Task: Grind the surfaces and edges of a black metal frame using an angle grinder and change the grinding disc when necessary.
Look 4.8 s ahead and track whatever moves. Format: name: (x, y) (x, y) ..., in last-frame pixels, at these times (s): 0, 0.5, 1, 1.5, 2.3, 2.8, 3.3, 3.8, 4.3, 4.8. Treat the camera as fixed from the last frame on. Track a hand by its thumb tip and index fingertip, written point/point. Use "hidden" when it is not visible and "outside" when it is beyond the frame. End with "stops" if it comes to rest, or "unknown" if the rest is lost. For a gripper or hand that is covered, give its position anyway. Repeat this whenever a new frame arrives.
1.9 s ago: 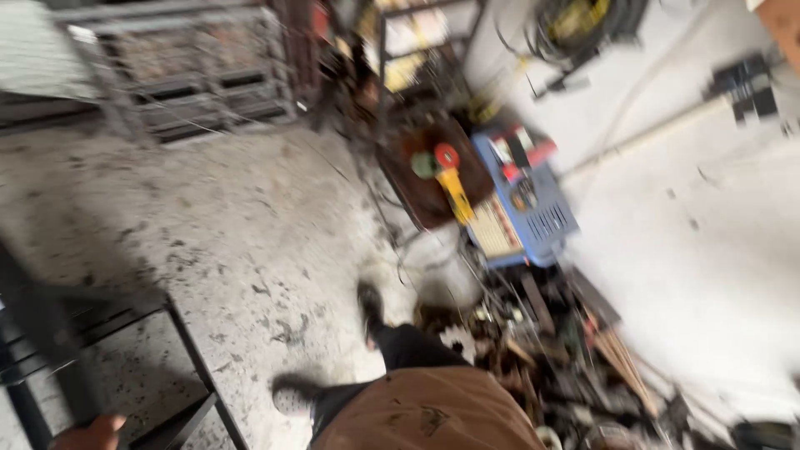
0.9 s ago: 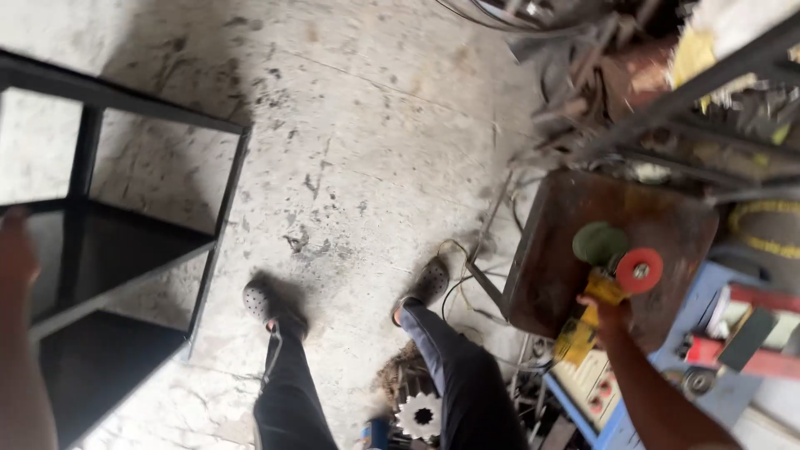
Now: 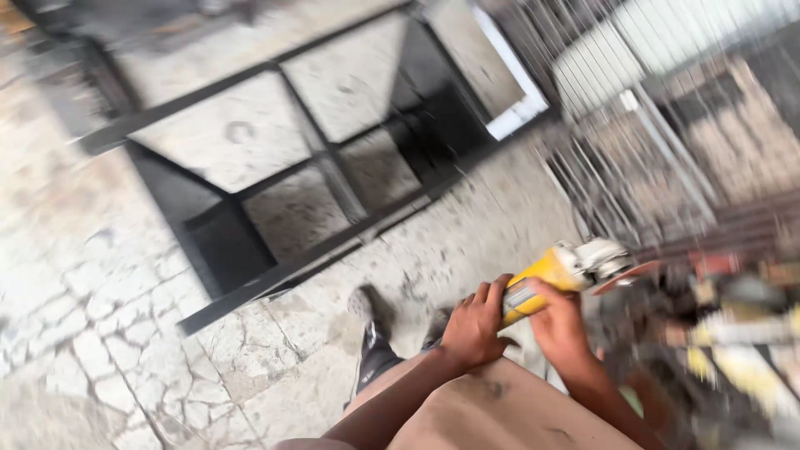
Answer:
yellow angle grinder: (556, 275) (544, 196) (514, 81) (407, 53) (332, 80) (329, 82) (327, 82) (327, 85) (330, 80) (332, 80)
left hand: (521, 349)/(507, 279) (490, 319)/(533, 290) (503, 242)/(480, 160) (437, 173)/(451, 152) (423, 101)/(382, 113) (421, 94)/(381, 108) (419, 89)/(379, 105) (419, 81)/(380, 102) stops
right hand: (540, 286)/(538, 275) (667, 167)/(527, 163) (573, 26)/(496, 47) (427, 16)/(396, 38) (343, 107)/(350, 104) (345, 111)/(349, 105) (341, 108)/(341, 102) (340, 106)/(340, 103) (339, 101)/(337, 94) (341, 102)/(340, 94)

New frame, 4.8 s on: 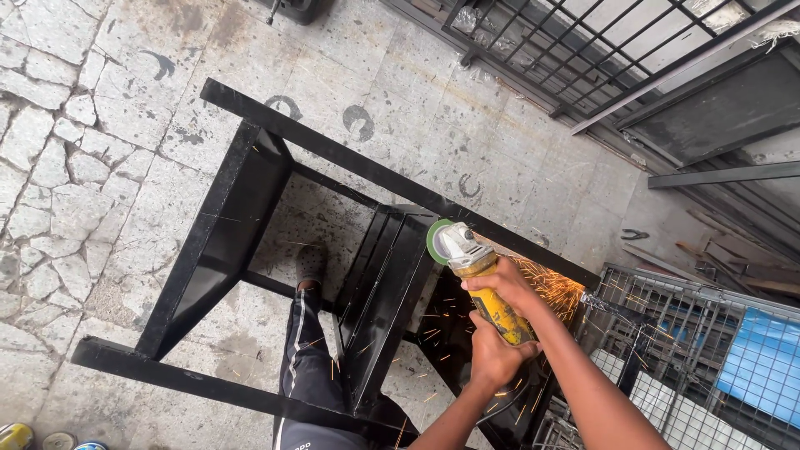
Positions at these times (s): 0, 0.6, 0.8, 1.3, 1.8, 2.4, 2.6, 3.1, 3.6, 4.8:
yellow angle grinder: (480, 281) (479, 284) (479, 283) (480, 285) (479, 284) (437, 286) (438, 283) (434, 288) (425, 285) (407, 283)
left hand: (539, 344)/(496, 317) (538, 345)/(493, 319) (539, 346)/(493, 319) (539, 346)/(493, 320) (538, 345)/(493, 319) (488, 342)/(448, 317) (475, 345)/(442, 320) (476, 349)/(445, 326) (469, 343)/(436, 321) (459, 331)/(427, 312)
right hand: (466, 287)/(465, 270) (466, 288)/(464, 273) (465, 289)/(464, 274) (466, 289)/(465, 275) (466, 286)/(465, 277) (421, 293)/(426, 283) (422, 285)/(426, 282) (419, 292)/(424, 290) (409, 290)/(412, 286) (393, 293)/(398, 287)

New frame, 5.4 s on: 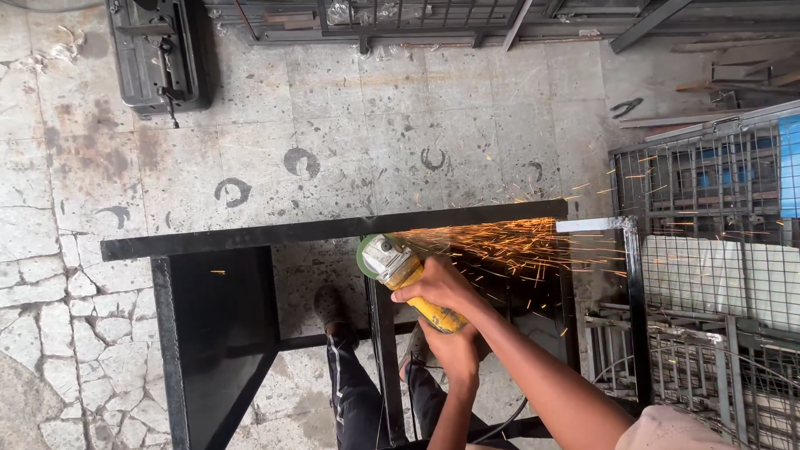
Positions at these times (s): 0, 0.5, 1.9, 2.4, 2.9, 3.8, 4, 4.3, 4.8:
yellow angle grinder: (411, 284) (409, 285) (410, 276) (410, 278) (411, 274) (413, 274) (415, 275) (428, 283) (440, 281)
left hand: (476, 317)/(437, 303) (475, 315)/(433, 301) (476, 307)/(436, 294) (474, 312)/(437, 295) (473, 308)/(436, 292) (474, 310)/(439, 294) (480, 310)/(444, 298) (494, 314)/(450, 300) (506, 313)/(465, 297)
right hand: (398, 299)/(407, 291) (399, 303)/(407, 292) (399, 297)/(404, 282) (400, 296)/(406, 283) (399, 290)/(407, 280) (402, 291)/(409, 281) (405, 295)/(413, 283) (419, 302)/(429, 288) (429, 298)/(437, 281)

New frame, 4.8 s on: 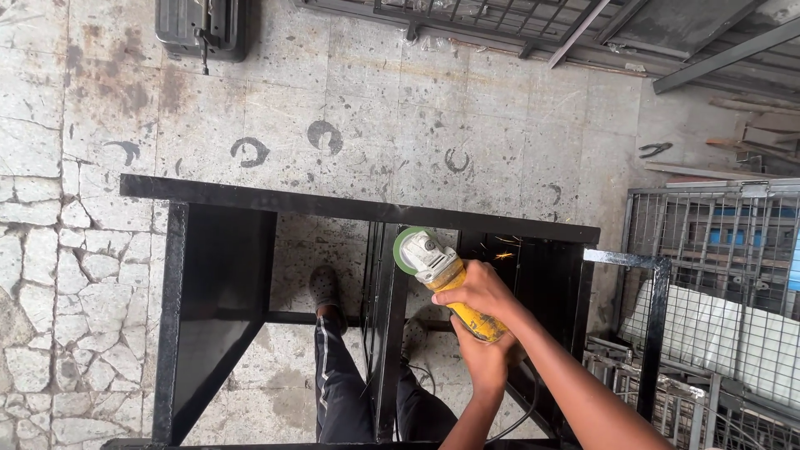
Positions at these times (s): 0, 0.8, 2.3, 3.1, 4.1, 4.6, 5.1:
yellow angle grinder: (450, 286) (455, 288) (462, 286) (474, 289) outside outside outside
left hand: (514, 326)/(473, 306) (522, 332)/(482, 305) (523, 339)/(484, 308) (523, 351)/(486, 320) outside outside outside
right hand: (438, 302)/(445, 287) (439, 306)/(446, 288) (443, 297)/(449, 283) (460, 288)/(463, 284) outside outside outside

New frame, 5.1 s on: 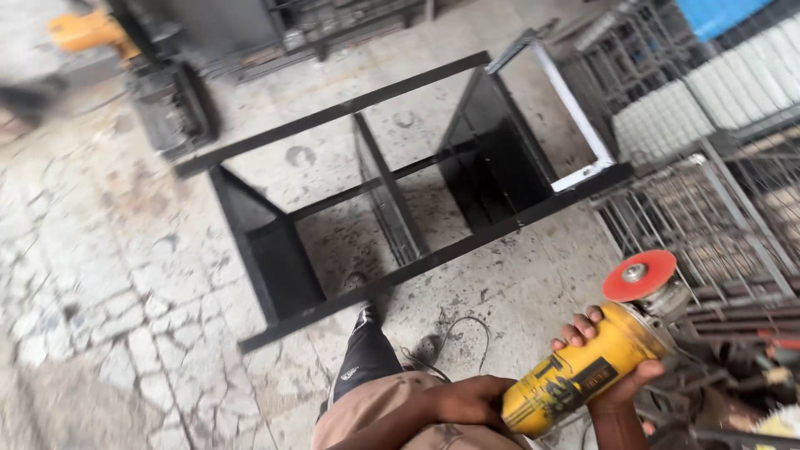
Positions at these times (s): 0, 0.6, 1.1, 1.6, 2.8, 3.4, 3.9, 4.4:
yellow angle grinder: (596, 354) (445, 283) (438, 331) (432, 375) (173, 126) (328, 153) (345, 273) (344, 301)
left hand: (511, 431)/(535, 405) (374, 379)/(393, 341) (295, 323)/(296, 315) (267, 232)/(319, 232) (175, 52)/(164, 85) (294, 93)/(289, 109) (306, 236)/(324, 259) (320, 287)/(332, 297)
right hand: (657, 367)/(596, 322) (492, 276)/(458, 255) unknown

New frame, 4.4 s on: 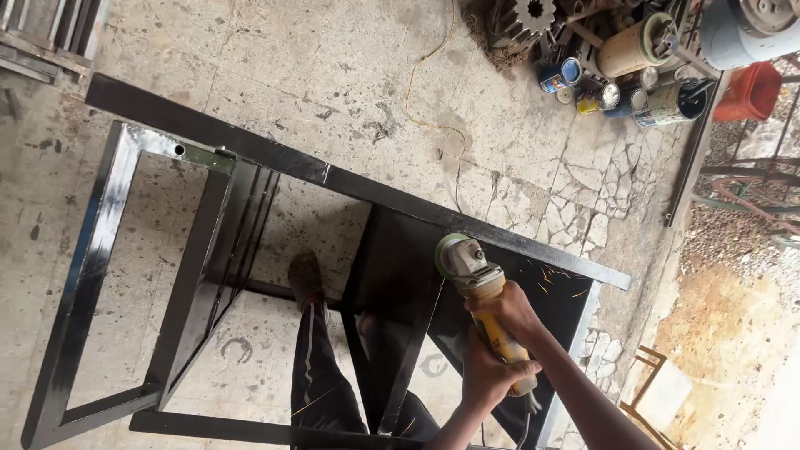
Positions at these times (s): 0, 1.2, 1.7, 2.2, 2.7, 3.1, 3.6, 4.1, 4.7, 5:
yellow angle grinder: (489, 310) (488, 307) (487, 303) (489, 310) (492, 310) (482, 304) (480, 301) (456, 304) (439, 290) (437, 290)
left hand: (538, 368)/(499, 324) (543, 357)/(504, 319) (541, 355)/(503, 322) (542, 360)/(502, 321) (542, 361)/(507, 323) (537, 358)/(502, 320) (532, 358)/(496, 315) (511, 360)/(467, 318) (477, 348)/(441, 307) (479, 348)/(444, 307)
right hand: (470, 309)/(474, 302) (466, 309)/(468, 288) (469, 309)/(469, 291) (470, 313)/(473, 294) (474, 310)/(477, 297) (462, 310)/(469, 296) (459, 308)/(467, 287) (434, 308)/(443, 298) (418, 286)/(428, 279) (417, 286)/(426, 281)

